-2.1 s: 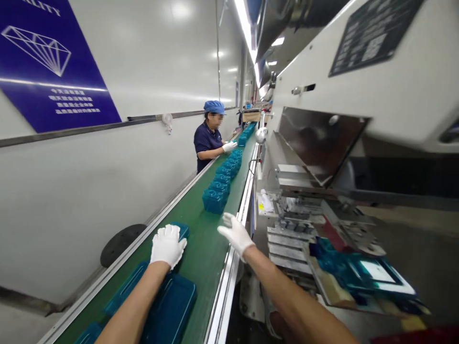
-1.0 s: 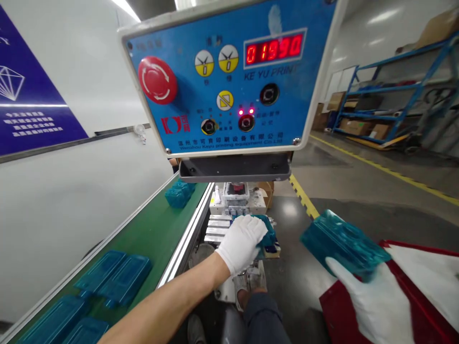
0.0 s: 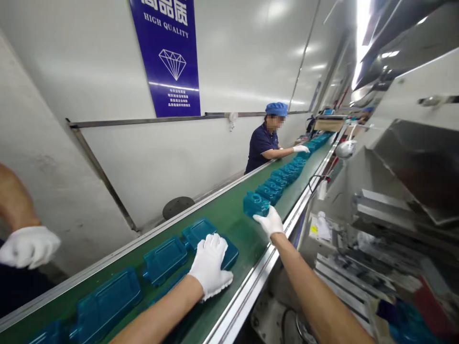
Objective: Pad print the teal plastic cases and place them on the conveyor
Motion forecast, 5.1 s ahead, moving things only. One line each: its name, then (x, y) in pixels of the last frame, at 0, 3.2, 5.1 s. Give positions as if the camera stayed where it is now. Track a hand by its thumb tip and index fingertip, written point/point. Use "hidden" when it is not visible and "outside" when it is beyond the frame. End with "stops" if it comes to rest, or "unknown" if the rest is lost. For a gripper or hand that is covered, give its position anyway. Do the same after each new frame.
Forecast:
teal plastic case: (224, 253) outside (256, 205)
teal plastic case: (199, 234) (216, 211) outside
teal plastic case: (171, 290) (171, 290) (217, 256)
left hand: (231, 275)/(224, 243) (216, 217)/(217, 216) (216, 268)/(217, 248)
right hand: (253, 215)/(258, 207) outside (253, 206)/(258, 204)

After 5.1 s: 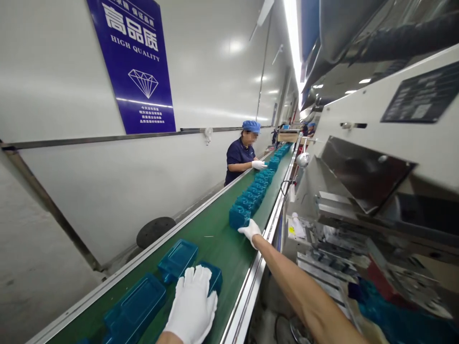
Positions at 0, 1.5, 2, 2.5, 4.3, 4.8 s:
teal plastic case: (240, 217) (249, 215) (249, 215) hidden hidden hidden
teal plastic case: (402, 315) hidden (364, 289) (240, 220) (247, 218) hidden
teal plastic case: (207, 280) outside (418, 325) (418, 325) hidden (243, 223)
teal plastic case: hidden (190, 339) (190, 339) (190, 339) (190, 339) (189, 311)
left hand: (208, 295)/(206, 271) outside unknown

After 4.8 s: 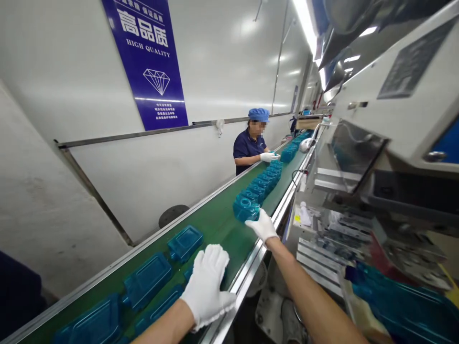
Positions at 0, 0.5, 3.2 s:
teal plastic case: (195, 270) (207, 254) (247, 208)
teal plastic case: (185, 243) (185, 243) (200, 216)
left hand: (236, 304)/(230, 259) (210, 264)/(206, 247) (200, 227)/(200, 224)
right hand: (247, 223)/(250, 214) (253, 231)/(250, 224) (374, 335)/(356, 303)

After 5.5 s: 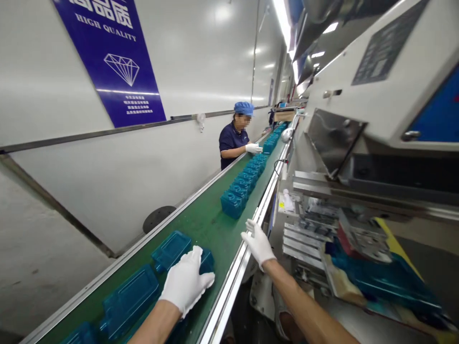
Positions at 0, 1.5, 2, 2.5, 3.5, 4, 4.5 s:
teal plastic case: (380, 277) hidden (234, 212) (233, 204) (233, 204) (233, 204) hidden
teal plastic case: (201, 264) (376, 268) (376, 268) (376, 268) outside hidden hidden
teal plastic case: (172, 251) (172, 251) (172, 251) (185, 232) (387, 270) (371, 264) (371, 264)

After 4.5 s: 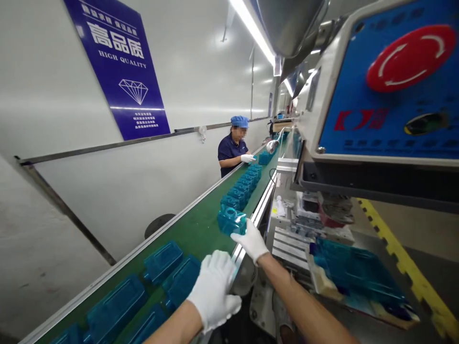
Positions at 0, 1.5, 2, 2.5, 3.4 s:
teal plastic case: (355, 270) hidden hidden (240, 223) (223, 216)
teal plastic case: (183, 280) (362, 265) (353, 266) stops
teal plastic case: (164, 261) (164, 261) (164, 261) (164, 261) (183, 229)

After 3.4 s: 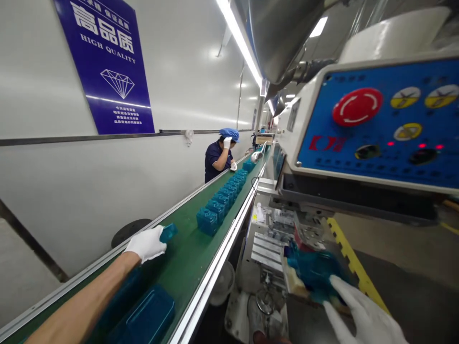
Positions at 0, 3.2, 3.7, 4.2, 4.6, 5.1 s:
teal plastic case: (164, 234) outside (294, 266) (212, 235) (202, 226) (205, 223)
teal plastic case: (146, 317) (336, 271) (318, 269) stops
teal plastic case: (120, 294) (120, 294) (120, 294) (120, 294) (147, 254) (156, 236)
left hand: (160, 246)/(163, 241) (328, 285)/(338, 274) unknown

